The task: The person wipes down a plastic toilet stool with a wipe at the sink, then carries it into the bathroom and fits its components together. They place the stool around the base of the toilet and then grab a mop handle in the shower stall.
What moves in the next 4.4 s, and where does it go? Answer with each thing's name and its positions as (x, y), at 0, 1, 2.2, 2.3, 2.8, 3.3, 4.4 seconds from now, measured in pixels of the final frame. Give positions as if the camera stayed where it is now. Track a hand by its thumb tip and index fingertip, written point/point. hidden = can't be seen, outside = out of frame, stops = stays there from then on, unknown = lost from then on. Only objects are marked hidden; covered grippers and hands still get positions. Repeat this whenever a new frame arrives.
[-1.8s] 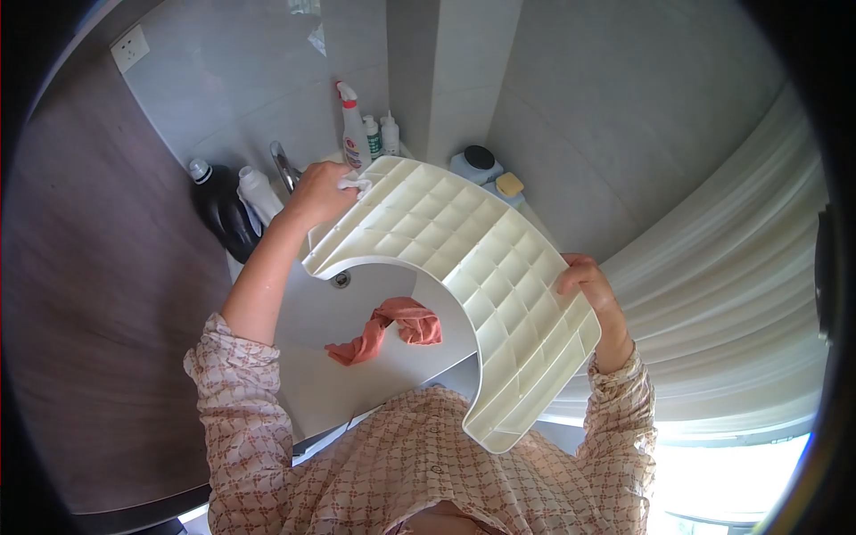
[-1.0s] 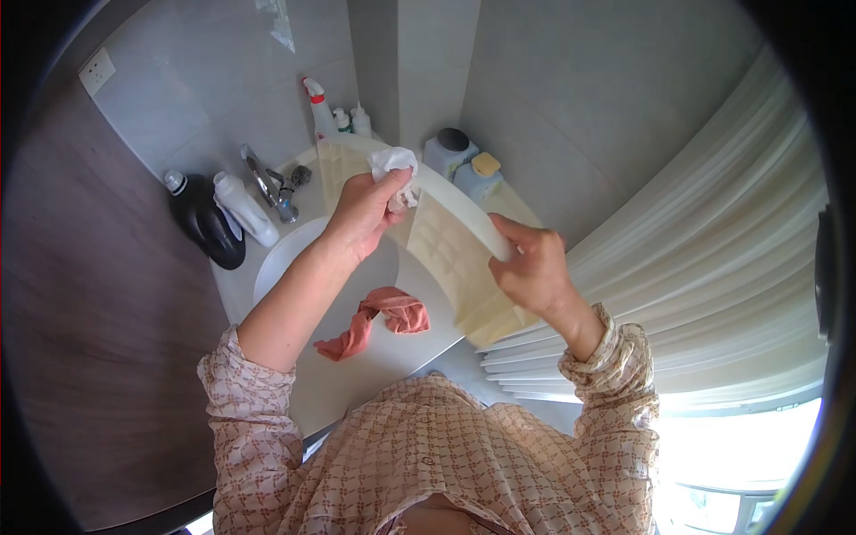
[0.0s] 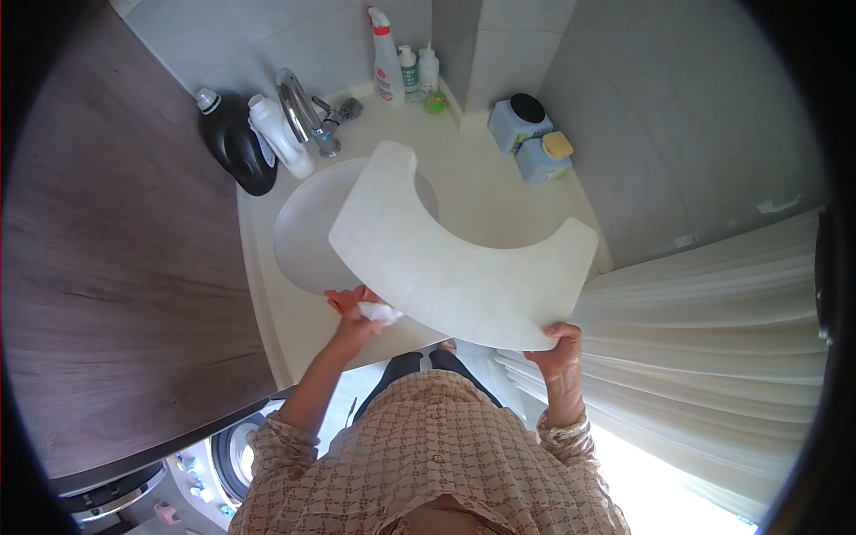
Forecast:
cream U-shaped stool top: (461, 284) (467, 315) (459, 316) (456, 314) (451, 313) (511, 370) outside
crumpled white wipe: (379, 313) (426, 284) (448, 310) (470, 349) (446, 335) (390, 261) outside
left hand: (383, 318)/(381, 297) (419, 275)/(422, 262) (440, 323)/(449, 319) (457, 355)/(466, 353) (436, 345)/(446, 344) (386, 256)/(384, 253) outside
right hand: (553, 333)/(544, 311) (519, 357)/(520, 349) (512, 360)/(507, 354) (512, 360)/(507, 352) (510, 359)/(506, 354) (568, 458)/(579, 425) outside

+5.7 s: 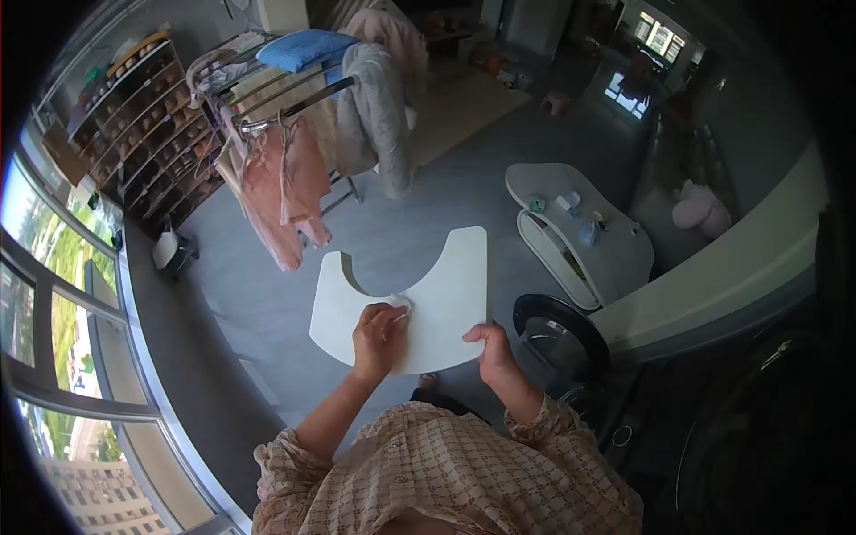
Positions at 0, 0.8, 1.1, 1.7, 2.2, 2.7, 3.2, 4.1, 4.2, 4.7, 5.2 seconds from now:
cream U-shaped stool top: (417, 328) (516, 159) (540, 132) (555, 88) (587, 83) (609, 68) (616, 61) (639, 63) (640, 62) (649, 66) (650, 65)
crumpled white wipe: (399, 306) (515, 154) (498, 109) (533, 62) (567, 74) (609, 66) (626, 57) (634, 62) (636, 59) (647, 65) (650, 60)
left hand: (401, 321)/(402, 310) (504, 160)/(510, 156) (497, 107)/(500, 106) (527, 61)/(531, 60) (565, 74)/(567, 75) (607, 65)/(608, 65) (622, 57)/(624, 57) (633, 62)/(634, 62) (635, 58)/(635, 59) (646, 64)/(646, 65) (649, 60)/(649, 60)
right hand: (470, 335)/(462, 318) (550, 180)/(548, 177) (574, 144)/(575, 144) (590, 97)/(588, 96) (596, 85)/(598, 90) (619, 69)/(614, 73) (621, 61)/(618, 63) (638, 63)/(639, 65) (641, 62)/(642, 64) (649, 66)/(649, 68) (651, 65)/(651, 67)

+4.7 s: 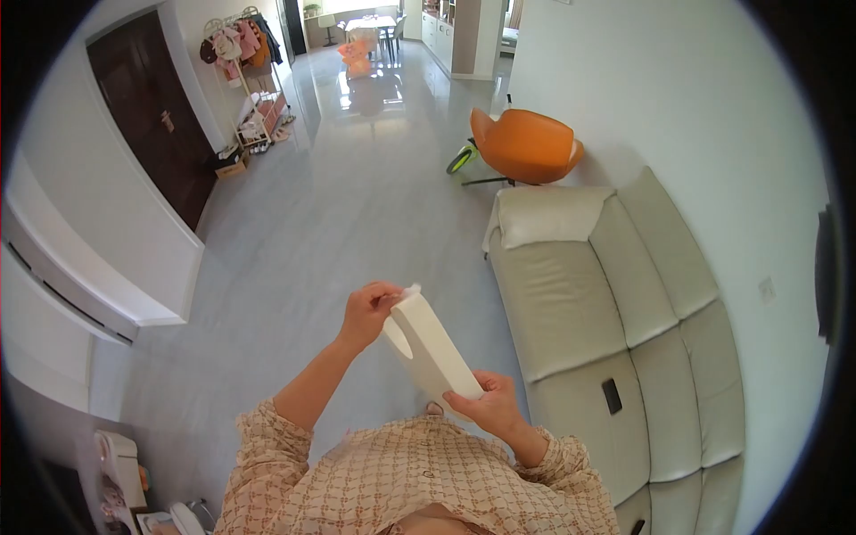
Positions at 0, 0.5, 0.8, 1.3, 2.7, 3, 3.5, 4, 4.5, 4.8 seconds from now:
cream U-shaped stool top: (431, 354) (399, 149) (417, 102) (429, 59) (468, 32) (479, 33) (501, 39) (528, 46) (557, 55) (574, 60)
crumpled white wipe: (408, 292) (382, 113) (407, 79) (428, 62) hidden (470, 34) (498, 31) (527, 39) (560, 53) (579, 69)
left hand: (393, 298)/(398, 294) (377, 119)/(379, 117) (405, 84)/(406, 83) (425, 65)/(427, 62) (458, 30)/(461, 29) (467, 35)/(470, 34) (495, 32)/(498, 30) (524, 39)/(525, 38) (557, 53)/(559, 52) (577, 68)/(579, 69)
right hand: (446, 396)/(449, 382) (407, 154)/(408, 159) (420, 104)/(421, 109) (431, 59)/(430, 64) (472, 30)/(470, 34) (492, 31)/(490, 33) (512, 37)/(510, 38) (533, 44)/(533, 45) (557, 53)/(558, 53) (575, 55)/(576, 56)

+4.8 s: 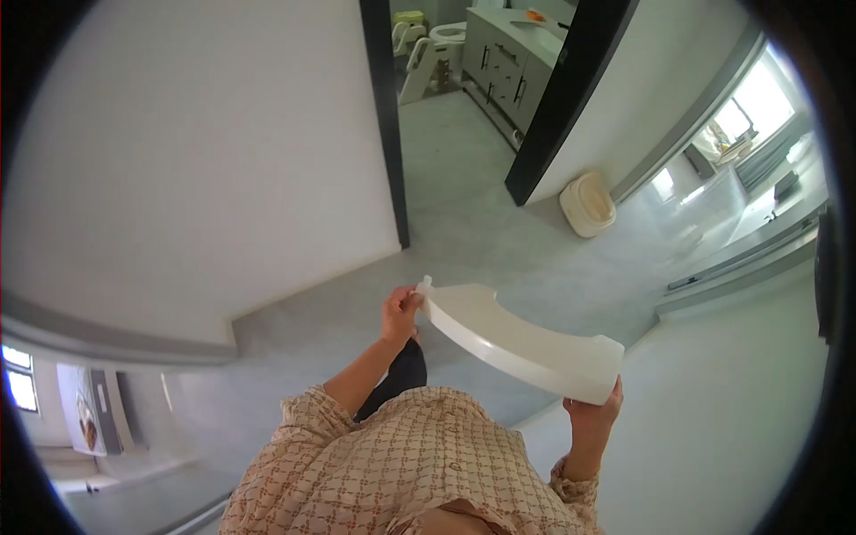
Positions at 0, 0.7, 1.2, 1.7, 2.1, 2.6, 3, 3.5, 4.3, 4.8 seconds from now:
cream U-shaped stool top: (519, 348) (515, 105) (472, 49) (429, 23) (400, 25) (379, 40) (377, 59) (384, 68) (402, 81) (413, 84)
crumpled white wipe: (423, 288) (459, 136) (449, 67) (428, 36) (410, 36) (378, 50) (379, 67) hidden hidden hidden
left hand: (417, 298)/(417, 289) (457, 128)/(457, 134) (458, 65)/(454, 61) (437, 37)/(426, 30) (419, 33)/(404, 36) (384, 46)/(379, 50) (383, 63)/(381, 66) (355, 108)/(347, 113) (353, 114)/(343, 121) (362, 112)/(353, 116)
right hand: (618, 371)/(599, 357) (548, 87)/(538, 99) (481, 29)/(473, 42) (431, 14)/(430, 24) (402, 16)/(406, 22) (377, 30)/(380, 36) (379, 53)/(381, 53) (392, 63)/(392, 61) (409, 74)/(407, 74) (421, 75)/(420, 76)

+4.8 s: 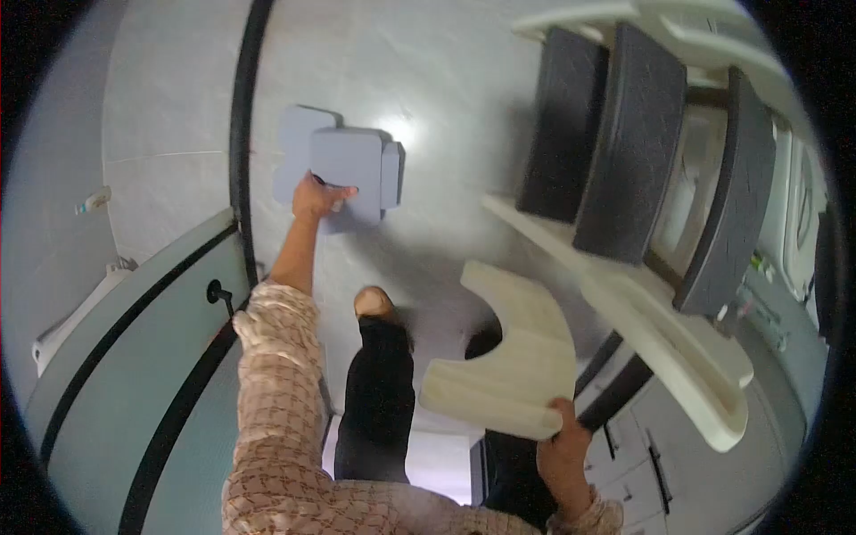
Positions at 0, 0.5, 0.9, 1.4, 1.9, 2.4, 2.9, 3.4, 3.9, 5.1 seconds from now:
cream U-shaped stool top: (524, 364) (536, 340) (538, 333) (525, 326) (523, 302) (508, 367) (512, 356) (525, 360) (522, 399) (500, 394)
crumpled white wipe: hidden (399, 351) (432, 378) (391, 367) (387, 389) (384, 397) (387, 407) (391, 430) (392, 497) (404, 521)
gray plastic stool leg: (352, 178) (472, 342) (492, 379) (457, 360) (451, 356) (434, 373) (430, 378) (439, 398) (455, 459) (458, 477)
left hand: (350, 189)/(323, 175) (432, 364)/(432, 327) (452, 398)/(463, 362) (429, 373)/(439, 332) (426, 376)/(419, 353) (424, 381)/(410, 358) (419, 375)/(404, 369) (429, 406)/(417, 393) (430, 488)/(429, 457) (438, 509)/(438, 479)
right hand: (541, 433)/(552, 406) (558, 419)/(554, 401) (559, 414)/(554, 395) (543, 350)/(544, 322) (569, 325)/(520, 309) (527, 348)/(488, 342) (516, 353)/(489, 350) (511, 388)/(494, 380) (573, 395)/(523, 381) (537, 442)/(507, 426)

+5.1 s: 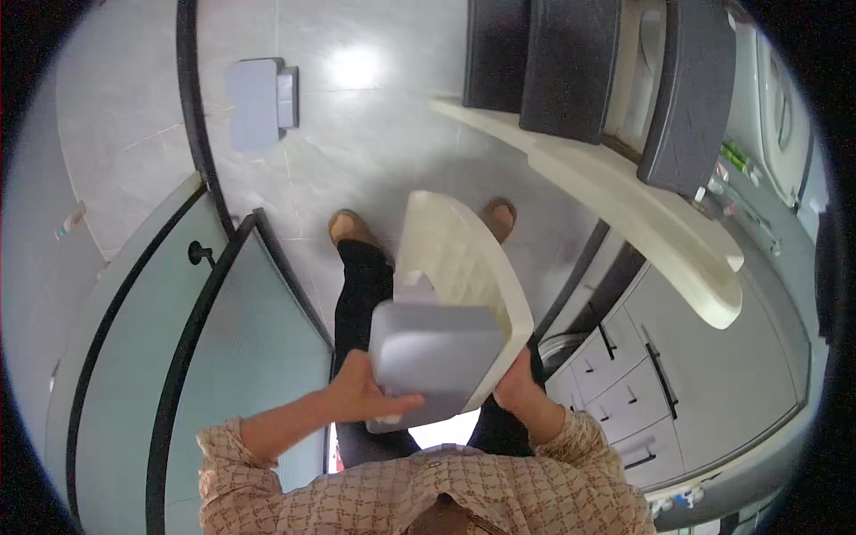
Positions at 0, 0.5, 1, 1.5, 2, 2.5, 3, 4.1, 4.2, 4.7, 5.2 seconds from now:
cream U-shaped stool top: (468, 278) (481, 245) (504, 224) (509, 248) (500, 277) (509, 327) outside hidden hidden hidden hidden
crumpled white wipe: (388, 417) (329, 297) (298, 213) (297, 219) (296, 226) (294, 232) hidden hidden hidden hidden hidden
gray plastic stool leg: (432, 361) (413, 407) (392, 297) (410, 251) (414, 232) (422, 257) (465, 454) hidden hidden hidden hidden
gray plastic stool leg: (261, 103) (261, 103) (261, 103) (270, 112) (294, 148) (302, 171) hidden hidden hidden hidden hidden
left hand: (418, 399)/(416, 368) (394, 417)/(400, 407) (306, 216)/(295, 194) (271, 146)/(237, 124) (301, 201)/(266, 165) (304, 217)/(284, 186) unknown
right hand: (513, 323)/(483, 313) (492, 176)/(439, 191) (494, 203)/(455, 216) (502, 230)/(475, 240) (495, 236)/(472, 249) (504, 285)/(480, 296) (583, 515)/(543, 520) unknown

